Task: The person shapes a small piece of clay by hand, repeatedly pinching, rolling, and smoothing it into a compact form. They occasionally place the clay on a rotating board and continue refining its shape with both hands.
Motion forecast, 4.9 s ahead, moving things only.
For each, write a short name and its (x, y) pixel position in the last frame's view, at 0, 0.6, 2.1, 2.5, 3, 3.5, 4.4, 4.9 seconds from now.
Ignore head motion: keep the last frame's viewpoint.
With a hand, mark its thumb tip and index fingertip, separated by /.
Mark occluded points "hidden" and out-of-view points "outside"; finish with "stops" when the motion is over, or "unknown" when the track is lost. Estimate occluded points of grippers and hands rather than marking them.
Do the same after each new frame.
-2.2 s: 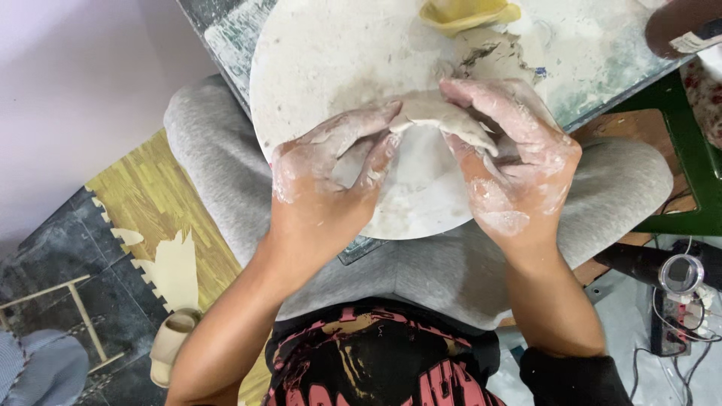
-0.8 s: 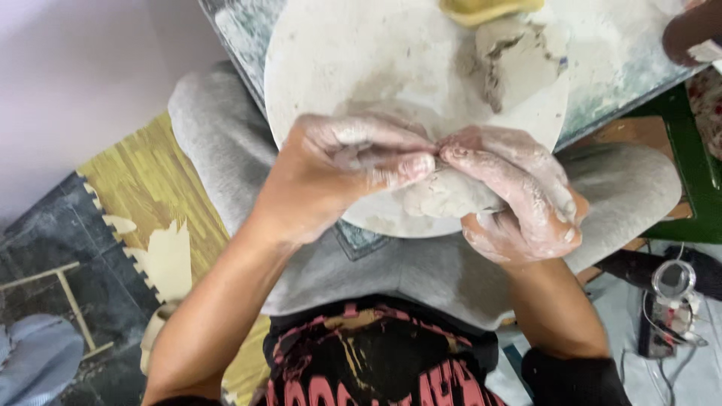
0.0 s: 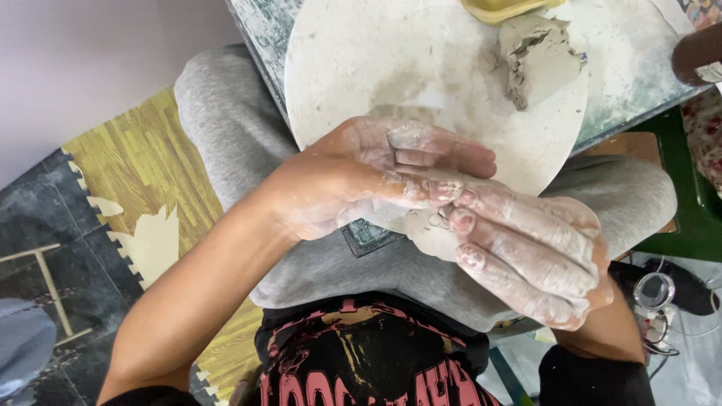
small hand-shaped gray clay piece: (431, 229) (447, 221) (418, 178) (422, 188) (421, 225) (418, 223) (418, 161) (420, 166)
left hand: (424, 199)/(470, 155) (412, 234)/(441, 161) (401, 224)/(421, 124) (404, 228)/(416, 173) (416, 258)/(420, 224) (414, 252)/(415, 216) (415, 203)/(421, 169) (424, 198)/(426, 181)
right hand: (500, 274)/(480, 236) (549, 296)/(502, 230) (466, 211)/(501, 114) (474, 207)/(476, 135) (450, 242)/(438, 223) (438, 230)/(430, 176) (435, 189)/(449, 162) (446, 193)/(462, 174)

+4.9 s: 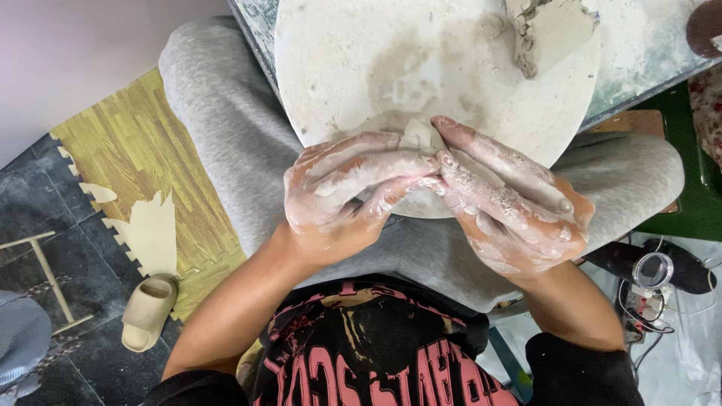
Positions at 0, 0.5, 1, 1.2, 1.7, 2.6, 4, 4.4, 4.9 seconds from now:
small hand-shaped gray clay piece: (421, 142) (425, 132) (422, 135) (424, 136) (432, 146) (442, 143) (446, 188) (442, 192) (445, 206)
left hand: (425, 174)/(428, 155) (402, 170)/(414, 146) (419, 174)/(420, 149) (420, 170)/(421, 143) (407, 177)/(404, 116) (397, 178)/(403, 91) (435, 240)/(409, 119) (425, 246)/(413, 140) (425, 259)/(423, 149)
right hand: (447, 170)/(463, 150) (427, 166)/(451, 136) (425, 166)/(454, 140) (423, 168)/(452, 139) (438, 161)/(457, 134) (433, 182)/(465, 158) (442, 235)/(480, 200) (441, 246)/(470, 220) (458, 250)/(499, 238)

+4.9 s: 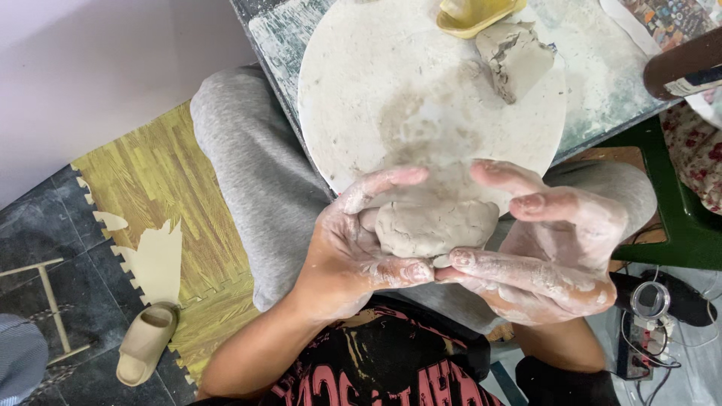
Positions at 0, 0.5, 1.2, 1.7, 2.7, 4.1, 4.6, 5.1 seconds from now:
small hand-shaped gray clay piece: (434, 224) (422, 224) (429, 220) (433, 182) (467, 148) (430, 121) (429, 117) (387, 138)
left hand: (419, 271)/(415, 177) (407, 247)/(414, 204) (402, 230)/(414, 188) (401, 206)/(412, 147) (429, 176)/(451, 40) (415, 156)/(392, 89) (412, 166)/(403, 80) (326, 165)/(354, 105)
right hand: (448, 264)/(480, 250) (420, 261)/(439, 242) (442, 263)/(470, 232) (462, 233)/(483, 162) (492, 174)/(499, 133) (478, 153)/(472, 116) (476, 161)/(469, 115) (432, 197)/(419, 118)

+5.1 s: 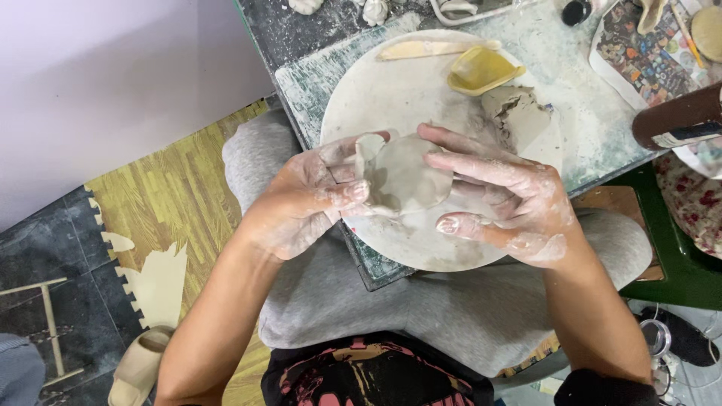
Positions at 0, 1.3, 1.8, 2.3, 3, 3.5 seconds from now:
small hand-shaped gray clay piece: (403, 174) (390, 93) (361, 75) (380, 115) (429, 216) (453, 200)
left hand: (348, 198)/(372, 142) (348, 106)/(367, 82) (312, 64)/(344, 59) (312, 82)/(348, 101) (439, 177)/(447, 205) (432, 170)/(439, 189)

